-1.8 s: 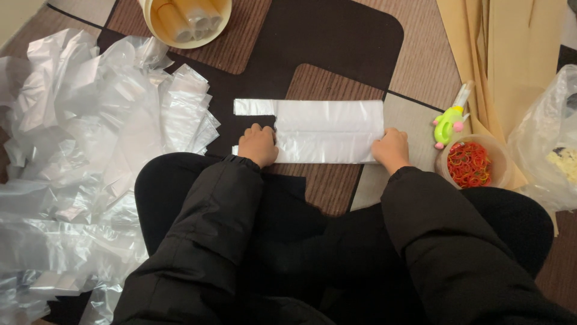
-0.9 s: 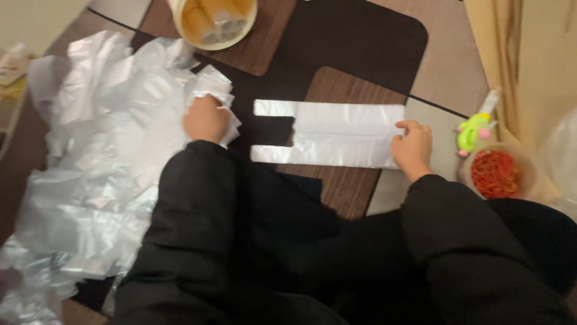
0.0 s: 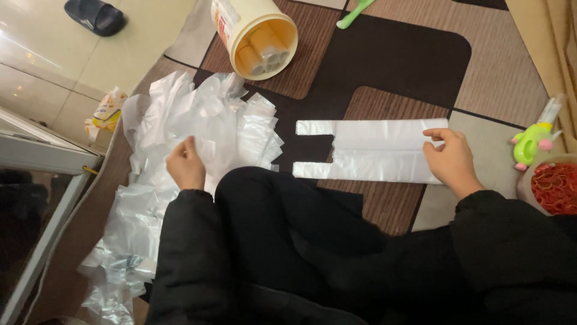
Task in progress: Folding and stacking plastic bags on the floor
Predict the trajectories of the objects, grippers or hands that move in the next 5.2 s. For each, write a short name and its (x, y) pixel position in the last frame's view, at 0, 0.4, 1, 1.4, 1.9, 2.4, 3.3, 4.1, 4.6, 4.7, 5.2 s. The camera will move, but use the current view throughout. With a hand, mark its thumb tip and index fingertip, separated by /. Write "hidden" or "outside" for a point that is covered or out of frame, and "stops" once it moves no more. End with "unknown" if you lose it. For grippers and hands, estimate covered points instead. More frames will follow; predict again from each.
translucent white plastic bag: (206, 126) (248, 134) (383, 152) stops
left hand: (189, 137)/(197, 147) (202, 118)/(221, 123) (305, 117)/(320, 136) (320, 159)/(321, 157) (329, 161)/(333, 141) (332, 158)/(337, 137) (327, 174)/(323, 164) (328, 185)/(322, 165) (322, 179)/(323, 169) (322, 178)/(324, 168) (327, 164)/(322, 151)
right hand: (429, 144)/(424, 135) (414, 148)/(413, 131) (426, 137)/(425, 138) (434, 141)/(446, 142) (431, 143)/(430, 136) (435, 142)/(434, 133) (433, 145)/(436, 132) (433, 159)/(451, 135) (435, 161)/(450, 145) (436, 161)/(453, 146) (440, 165)/(450, 159)

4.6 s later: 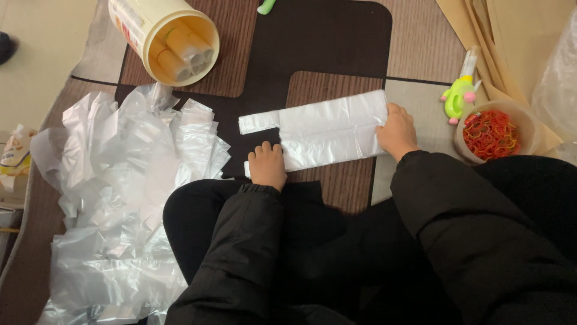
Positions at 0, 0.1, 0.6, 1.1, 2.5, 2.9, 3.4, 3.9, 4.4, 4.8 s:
translucent white plastic bag: hidden hidden hidden hidden (151, 141) (142, 148) (275, 119) (319, 153) (326, 138) (325, 135)
left hand: (278, 169)/(276, 158) (278, 168)/(277, 158) (280, 152)/(273, 141) (280, 151)/(279, 146) (184, 158)/(159, 164) (160, 165)/(156, 173) (270, 138)/(270, 125) (286, 172)/(289, 158) (243, 130)/(233, 122) (285, 152)/(274, 159)
right hand: (379, 127)/(390, 109) (380, 126)/(393, 109) (385, 129)/(393, 122) (386, 131)/(389, 121) (400, 105)/(398, 86) (391, 112)/(381, 99) (360, 108)/(368, 84) (363, 115)/(360, 114) (378, 119)/(383, 115) (382, 117)/(368, 108)

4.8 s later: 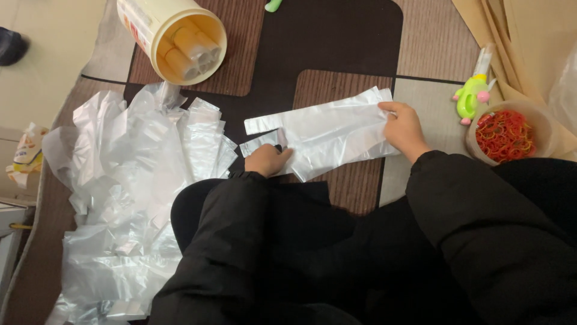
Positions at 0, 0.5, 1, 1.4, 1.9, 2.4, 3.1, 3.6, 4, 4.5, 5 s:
translucent white plastic bag: (334, 135) (333, 122) (321, 163) (295, 124) (319, 139) (328, 137) (336, 135) (338, 135) stops
translucent white plastic bag: hidden hidden hidden hidden hidden hidden hidden hidden (168, 150) (158, 152) (143, 155)
left hand: (292, 152)/(282, 159) (252, 124)/(262, 123) (271, 139)/(286, 154) (239, 128)/(252, 128) (245, 133)/(261, 136) (275, 154)/(270, 137) (284, 159)/(283, 145) (287, 160)/(287, 147) (216, 144)/(211, 141) (178, 170)/(177, 178) (117, 168)/(118, 179)
right hand: (392, 117)/(378, 107) (374, 115)/(364, 79) (334, 159)/(303, 127) (369, 110)/(348, 67) (376, 138)/(370, 102) (385, 143)/(383, 102) (390, 134)/(390, 102) (397, 132)/(403, 106) (400, 117)/(404, 93) (404, 107)/(397, 85) (390, 131)/(382, 113)

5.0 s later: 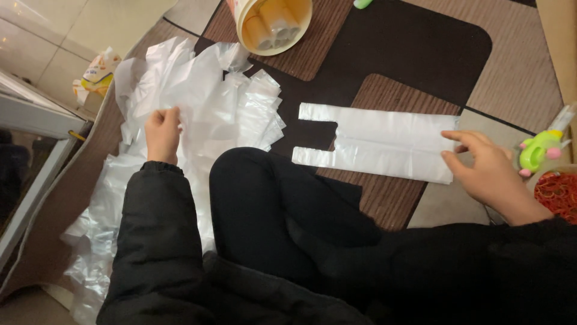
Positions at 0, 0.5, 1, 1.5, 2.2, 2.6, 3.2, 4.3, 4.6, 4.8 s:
translucent white plastic bag: (203, 104) (331, 134) (377, 150) (384, 152) (396, 135) (406, 122) (390, 137) (386, 149) stops
left hand: (176, 108)/(174, 119) (314, 98)/(325, 97) (322, 113)/(336, 122) (344, 158)/(332, 140) (342, 114)/(339, 125) (331, 123)/(323, 114) (326, 124)/(330, 91) (322, 147)/(318, 105) (319, 147)/(318, 117) (325, 151)/(326, 134)
right hand: (447, 155)/(443, 136) (434, 135)/(436, 116) (444, 127)/(429, 136) (433, 153)/(437, 139) (448, 128)/(462, 124) (467, 118)/(483, 116) (458, 137)/(461, 115) (442, 155)/(445, 128) (446, 156)/(452, 129) (443, 156)/(451, 128)

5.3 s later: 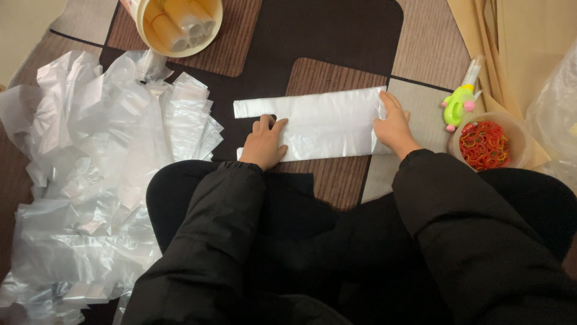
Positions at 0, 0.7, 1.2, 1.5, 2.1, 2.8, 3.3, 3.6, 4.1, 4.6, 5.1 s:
translucent white plastic bag: hidden hidden hidden hidden (134, 131) (128, 126) (127, 129) (120, 122) (318, 129) (318, 125) (319, 125)
left hand: (284, 147)/(284, 122) (285, 148)/(282, 118) (284, 151)/(281, 117) (282, 150)/(281, 116) (270, 143)/(264, 111) (151, 153)/(150, 162) (125, 153)/(123, 156) (88, 121)/(88, 129) (269, 103)/(274, 109) (245, 103)/(257, 108) (276, 136)/(265, 121)
right hand: (378, 123)/(382, 97) (381, 124)/(388, 92) (382, 121)/(386, 104) (384, 119)/(387, 103) (389, 112)/(390, 102) (417, 92)/(413, 81) (400, 103)/(395, 93) (384, 110)/(378, 98) (361, 111)/(367, 104) (370, 108)/(381, 104) (374, 114)/(369, 93)

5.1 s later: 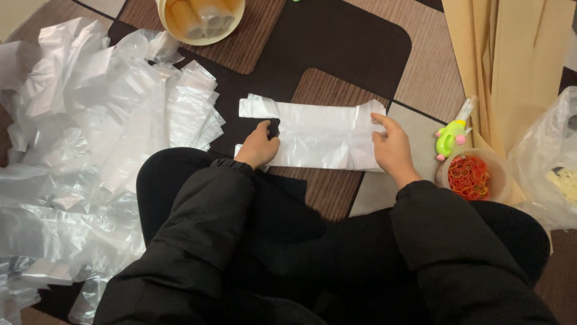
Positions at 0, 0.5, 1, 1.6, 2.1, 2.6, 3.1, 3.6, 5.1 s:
left hand: (277, 140)/(267, 123) (276, 159)/(270, 145) (263, 148)/(262, 150) (264, 144)/(267, 143) (244, 146)/(236, 140) (284, 153)/(271, 129) (277, 147)/(271, 124) (280, 149)/(277, 136) (270, 115)/(281, 100)
right hand: (375, 134)/(373, 114) (377, 141)/(370, 119) (375, 147)/(374, 124) (370, 149)/(373, 128) (370, 149)/(373, 128) (375, 146)/(374, 127) (378, 143)/(384, 121) (382, 149)/(382, 144) (374, 146)/(381, 141)

